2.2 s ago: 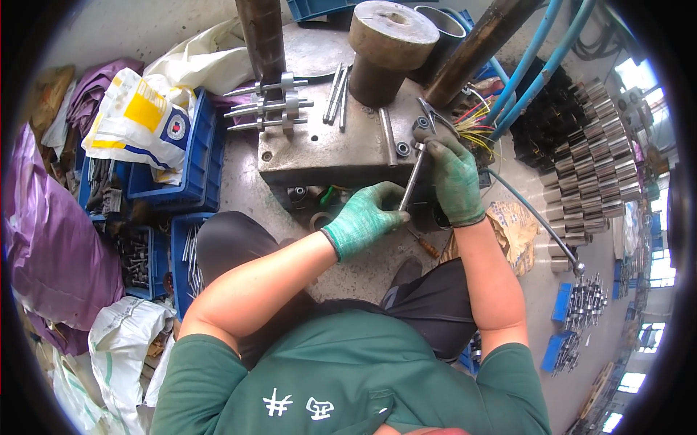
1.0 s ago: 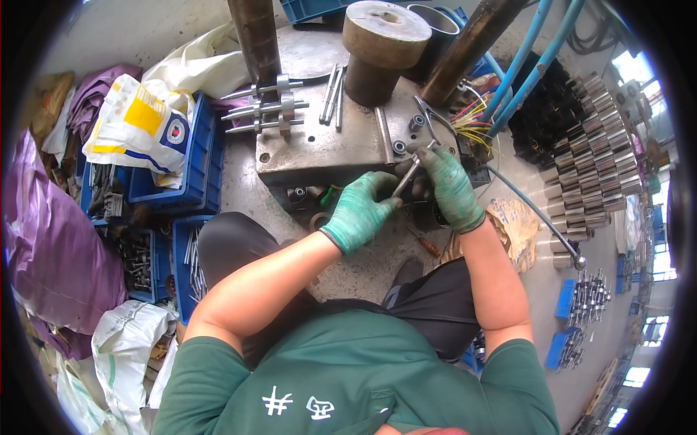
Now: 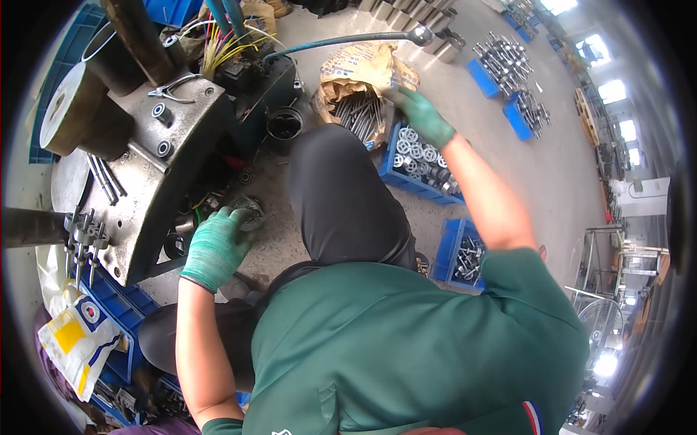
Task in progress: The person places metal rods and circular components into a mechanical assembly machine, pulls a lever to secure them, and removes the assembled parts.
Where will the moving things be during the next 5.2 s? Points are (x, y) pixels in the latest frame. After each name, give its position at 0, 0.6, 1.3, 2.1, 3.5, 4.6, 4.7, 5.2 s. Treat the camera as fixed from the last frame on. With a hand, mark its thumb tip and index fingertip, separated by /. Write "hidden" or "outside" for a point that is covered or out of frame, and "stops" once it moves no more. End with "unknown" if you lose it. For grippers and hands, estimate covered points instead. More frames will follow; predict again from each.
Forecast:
steel rod: (326, 134) (411, 174) hidden hidden (222, 174) (203, 165) (199, 171) (57, 141)
perforated round metal rotor: hidden hidden hidden (401, 151) (72, 82) (59, 99) stops
blue lever with ball knob: (343, 39) (343, 39) (343, 39) (343, 39) (343, 39) (343, 39) (343, 39) (327, 28)
small metal bearing ring: hidden hidden hidden hidden (217, 171) (192, 160) (187, 164) (49, 146)
left hand: (250, 239)/(247, 218) (242, 258)/(239, 239) (242, 263)/(235, 249) (255, 252)/(246, 237) (239, 175)/(244, 173) (212, 173)/(209, 164) (206, 179)/(201, 167) (62, 139)/(42, 130)
right hand: (388, 101)/(378, 96) (413, 177)/(413, 171) (396, 155)/(405, 160) (407, 144)/(400, 157) (75, 95)/(78, 58) (191, 52)/(179, 37) (272, 42)/(259, 29) outside

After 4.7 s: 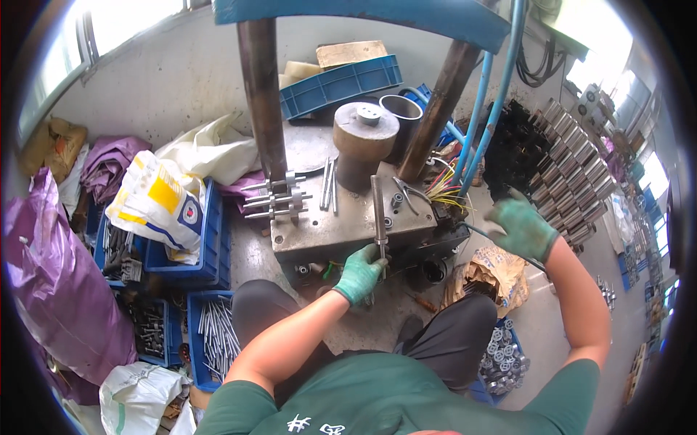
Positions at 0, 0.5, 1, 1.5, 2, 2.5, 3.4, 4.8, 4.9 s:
steel rod: (383, 252) (368, 146) (347, 90) (358, 94) (364, 91) (368, 90) (370, 92) (368, 100) (368, 100)
steel sleeve tube: (378, 207) (329, 104) (312, 47) (360, 43) (367, 43) (373, 45) (374, 48) (373, 62) (373, 63)
blue lever with ball knob: (510, 248) (513, 238) (507, 207) (510, 223) (494, 251) (490, 259) (502, 243) (492, 258) (493, 259)
small metal bearing ring: (381, 241) (361, 139) (337, 78) (360, 79) (363, 79) (368, 78) (370, 82) hidden hidden
left hand: (384, 261)/(386, 251) (371, 150)/(365, 124) (347, 83)/(341, 71) (362, 88)/(363, 76) (370, 92)/(368, 89) (372, 90)/(370, 88) (374, 90)/(374, 93) (368, 82)/(372, 83) (368, 83)/(372, 83)
right hand: (493, 231)/(491, 217) (538, 227)/(544, 212) (535, 157)/(535, 153) (537, 192)/(540, 184) (513, 293)/(507, 282) (504, 305)/(507, 307) (534, 255)/(531, 245) (509, 305)/(510, 302) (509, 305)/(510, 302)

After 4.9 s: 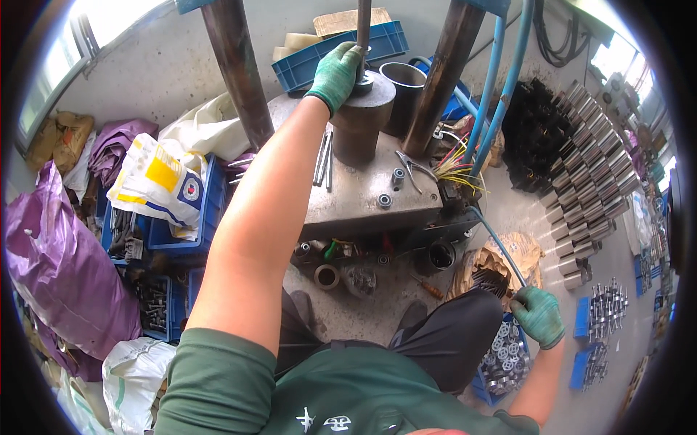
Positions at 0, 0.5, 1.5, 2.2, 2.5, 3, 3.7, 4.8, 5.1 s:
steel rod: (362, 67) hidden hidden hidden hidden (381, 236) (299, 222) (266, 212) (266, 208)
perforated round metal rotor: (364, 84) (364, 84) (364, 84) (362, 87) (373, 157) (384, 249) (319, 233) (281, 210) (281, 204)
steel sleeve tube: (364, 26) (363, 29) (363, 27) (364, 26) (393, 105) (370, 193) stops
blue lever with ball knob: (502, 249) (503, 241) (514, 233) (526, 188) (524, 192) (524, 215) (524, 238) stops
left hand: (360, 48)/(366, 49) (358, 54)/(366, 57) (362, 55)/(368, 54) (367, 61)/(368, 52) (394, 128)/(396, 107) (377, 215)/(386, 224) (295, 208)/(295, 207) (286, 228)/(273, 199) (282, 217)/(270, 202)
right hand: (515, 304)/(517, 301) (525, 294)/(522, 284) (550, 247)/(550, 237) (562, 133)/(565, 133) (564, 141)/(566, 142) (562, 188)/(565, 182) (440, 236)/(442, 214) (382, 257)/(376, 243) (379, 264)/(374, 250)

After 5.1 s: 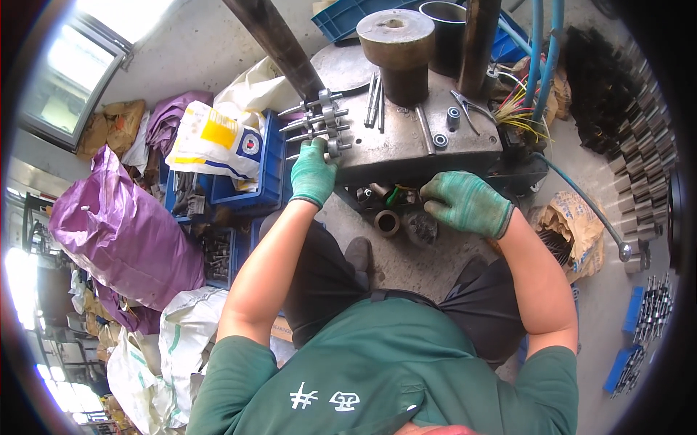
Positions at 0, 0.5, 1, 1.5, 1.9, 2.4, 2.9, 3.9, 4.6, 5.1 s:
steel rod: (382, 105) (382, 105) (387, 130) (408, 164) (444, 163) (452, 166) (451, 162) hidden hidden hidden
small metal bearing ring: hidden (453, 113) (454, 115) (455, 123) (456, 131) (463, 137) (455, 147) hidden hidden hidden
left hand: (336, 161)/(324, 147) (394, 161)/(389, 130) (392, 169)/(385, 162) (404, 178)/(410, 176) (435, 195)/(442, 190) (444, 201)/(450, 191) (441, 193)/(449, 182) (409, 240)/(419, 230) (403, 240)/(409, 232) (405, 241)/(409, 232)
right hand: (430, 207)/(426, 193) (454, 143)/(450, 133) (458, 128)/(457, 113) (465, 118)/(465, 107) (466, 138)/(461, 125) (474, 134)/(462, 129) (465, 136)/(450, 138) (554, 352)/(560, 346) (534, 373)/(536, 372) (538, 357)/(544, 367)

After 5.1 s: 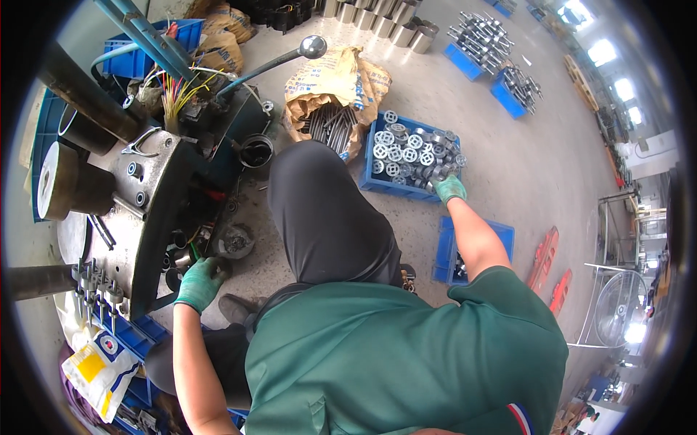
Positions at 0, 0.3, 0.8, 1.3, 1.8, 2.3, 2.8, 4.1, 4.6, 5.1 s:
steel rod: hidden hidden (465, 180) (398, 190) (178, 226) (195, 209) (187, 203) (87, 213) (31, 180) (36, 168)
perforated round metal rotor: hidden hidden (436, 182) (398, 160) (116, 237) (33, 192) (39, 182) stops
steel sleeve tube: (129, 207) (129, 207) (129, 207) (129, 207) (129, 207) (129, 207) (129, 208) (61, 219) hidden hidden
blue lever with ball knob: (265, 67) (265, 67) (265, 67) (265, 67) (265, 67) (265, 67) (265, 67) (240, 72) (218, 45) (220, 51)
small metal bearing ring: hidden hidden hidden hidden hidden (193, 208) (175, 199) hidden (22, 186) (26, 164)
left hand: (224, 273)/(220, 264) (224, 276)/(220, 267) (229, 273)/(227, 264) (229, 273)/(224, 258) (209, 233)/(202, 208) (213, 213)/(217, 207) (187, 204)/(195, 196) (91, 212)/(65, 205) unknown
right hand: (431, 180)/(447, 176) (427, 176)/(449, 171) (435, 183)/(441, 182) (417, 154)/(386, 152) (148, 231)/(134, 201) (49, 174)/(52, 140) (54, 167)/(51, 146) (256, 35)/(234, 22) outside outside

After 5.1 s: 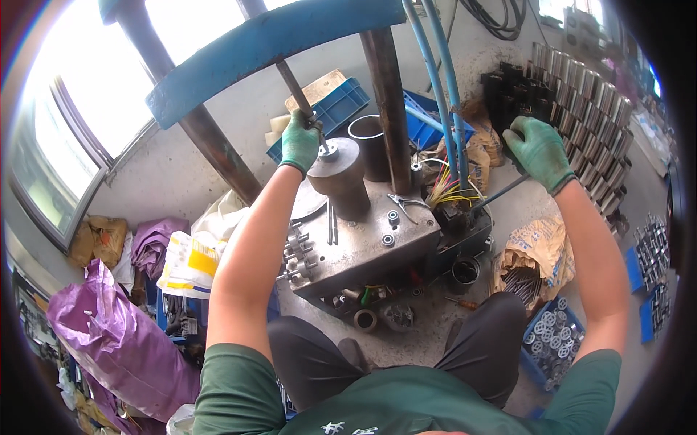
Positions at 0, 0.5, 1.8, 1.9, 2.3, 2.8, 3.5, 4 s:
steel sleeve tube: (294, 87) (302, 89) (317, 94) (317, 95) (317, 98) (316, 102) (323, 115) (325, 115)
blue lever with ball knob: (503, 191) (505, 228) (516, 245) (515, 243) (522, 188) (514, 239) (517, 247) (516, 234)
left hand: (316, 125)/(312, 115) (327, 127)/(323, 124) (332, 124)/(332, 123) (333, 125)/(331, 123) (328, 124)/(314, 123) (316, 119)/(321, 115) (318, 123)/(323, 118) (320, 126)/(325, 119)
right hand: (509, 134)/(514, 135) (533, 266)/(524, 250) (529, 292)/(536, 291) (532, 288)/(535, 284) (534, 124)/(533, 110) (538, 281)/(531, 272) (530, 298)/(533, 296) (540, 275)/(533, 267)

